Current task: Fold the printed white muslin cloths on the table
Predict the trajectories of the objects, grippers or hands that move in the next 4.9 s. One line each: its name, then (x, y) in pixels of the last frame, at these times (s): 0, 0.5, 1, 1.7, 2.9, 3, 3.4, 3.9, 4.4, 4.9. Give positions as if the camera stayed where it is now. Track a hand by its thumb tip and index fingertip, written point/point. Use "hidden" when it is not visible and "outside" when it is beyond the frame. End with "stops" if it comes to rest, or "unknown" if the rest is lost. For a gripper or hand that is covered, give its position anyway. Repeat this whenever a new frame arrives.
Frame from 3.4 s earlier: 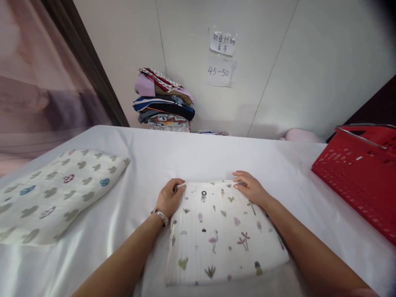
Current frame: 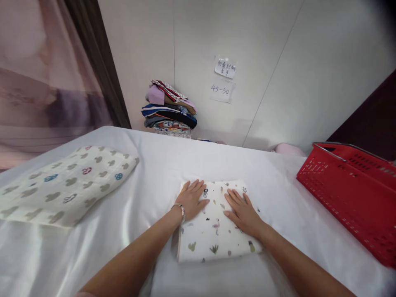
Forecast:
left hand: (208, 200)/(207, 186) (208, 200)/(208, 186) (191, 216)/(186, 201) (186, 220)/(181, 206) stops
right hand: (227, 210)/(225, 192) (226, 212)/(224, 195) (224, 210)/(224, 195) (203, 198)/(198, 191) (192, 187)/(188, 184) (191, 187)/(188, 184) (192, 189)/(188, 186) (190, 186)/(190, 186) (188, 188)/(184, 185) (189, 188)/(185, 186)

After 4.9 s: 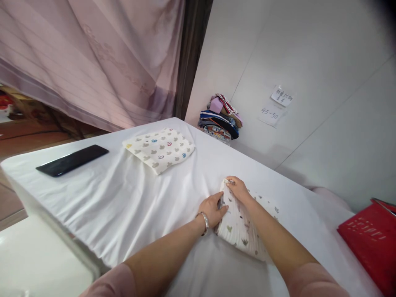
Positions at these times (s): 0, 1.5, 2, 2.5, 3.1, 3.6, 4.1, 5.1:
right hand: (228, 183)/(225, 180) (227, 182)/(224, 182) (228, 184)/(226, 183) (233, 180)/(233, 183) (227, 182)/(225, 181) stops

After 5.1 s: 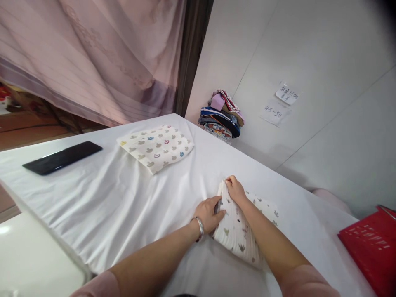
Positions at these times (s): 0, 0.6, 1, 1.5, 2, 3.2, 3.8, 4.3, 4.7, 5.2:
left hand: (224, 211)/(221, 197) (226, 215)/(223, 196) (225, 215)/(223, 197) (226, 214)/(223, 197) (235, 202)/(226, 184) (230, 216)/(230, 201) (230, 228)/(224, 204) (224, 229)/(220, 208) (223, 228)/(224, 212) (234, 237)/(233, 221)

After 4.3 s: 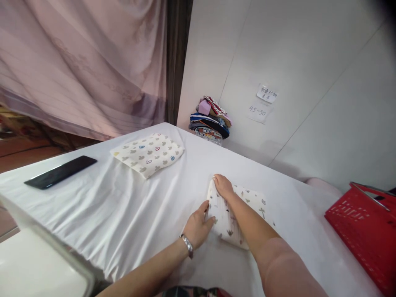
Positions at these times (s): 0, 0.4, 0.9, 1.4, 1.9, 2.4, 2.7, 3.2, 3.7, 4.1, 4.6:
left hand: (213, 219)/(210, 203) (211, 218)/(212, 205) (223, 226)/(222, 212) (226, 201)/(223, 190) (225, 202)/(223, 190) (231, 189)/(229, 181) (231, 191)/(224, 180) stops
right hand: (215, 178)/(213, 178) (214, 178)/(213, 179) (212, 178)/(212, 181) (211, 179)/(214, 180) (223, 183)/(221, 177) (229, 192)/(227, 182) (232, 193)/(231, 183) (246, 192)/(247, 185) (264, 197)/(267, 192) (264, 203)/(267, 199) (262, 194)/(262, 194)

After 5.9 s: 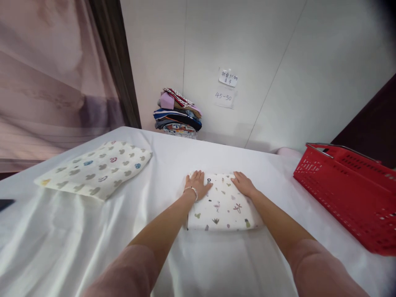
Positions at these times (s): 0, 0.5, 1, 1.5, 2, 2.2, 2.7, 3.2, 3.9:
white muslin cloth with flamingo and plant print: (223, 200) (222, 201) (226, 207) (226, 208) (226, 207) stops
left hand: (212, 183)/(204, 173) (211, 180)/(205, 171) (186, 210)/(187, 213) (194, 224)/(190, 228) (196, 198)/(191, 202) (194, 196)/(191, 202) (195, 187)/(191, 193) (195, 179)/(190, 187) (194, 178)/(192, 175)
right hand: (233, 178)/(233, 172) (231, 195)/(229, 186) (211, 214)/(206, 205) (205, 219)/(200, 211) stops

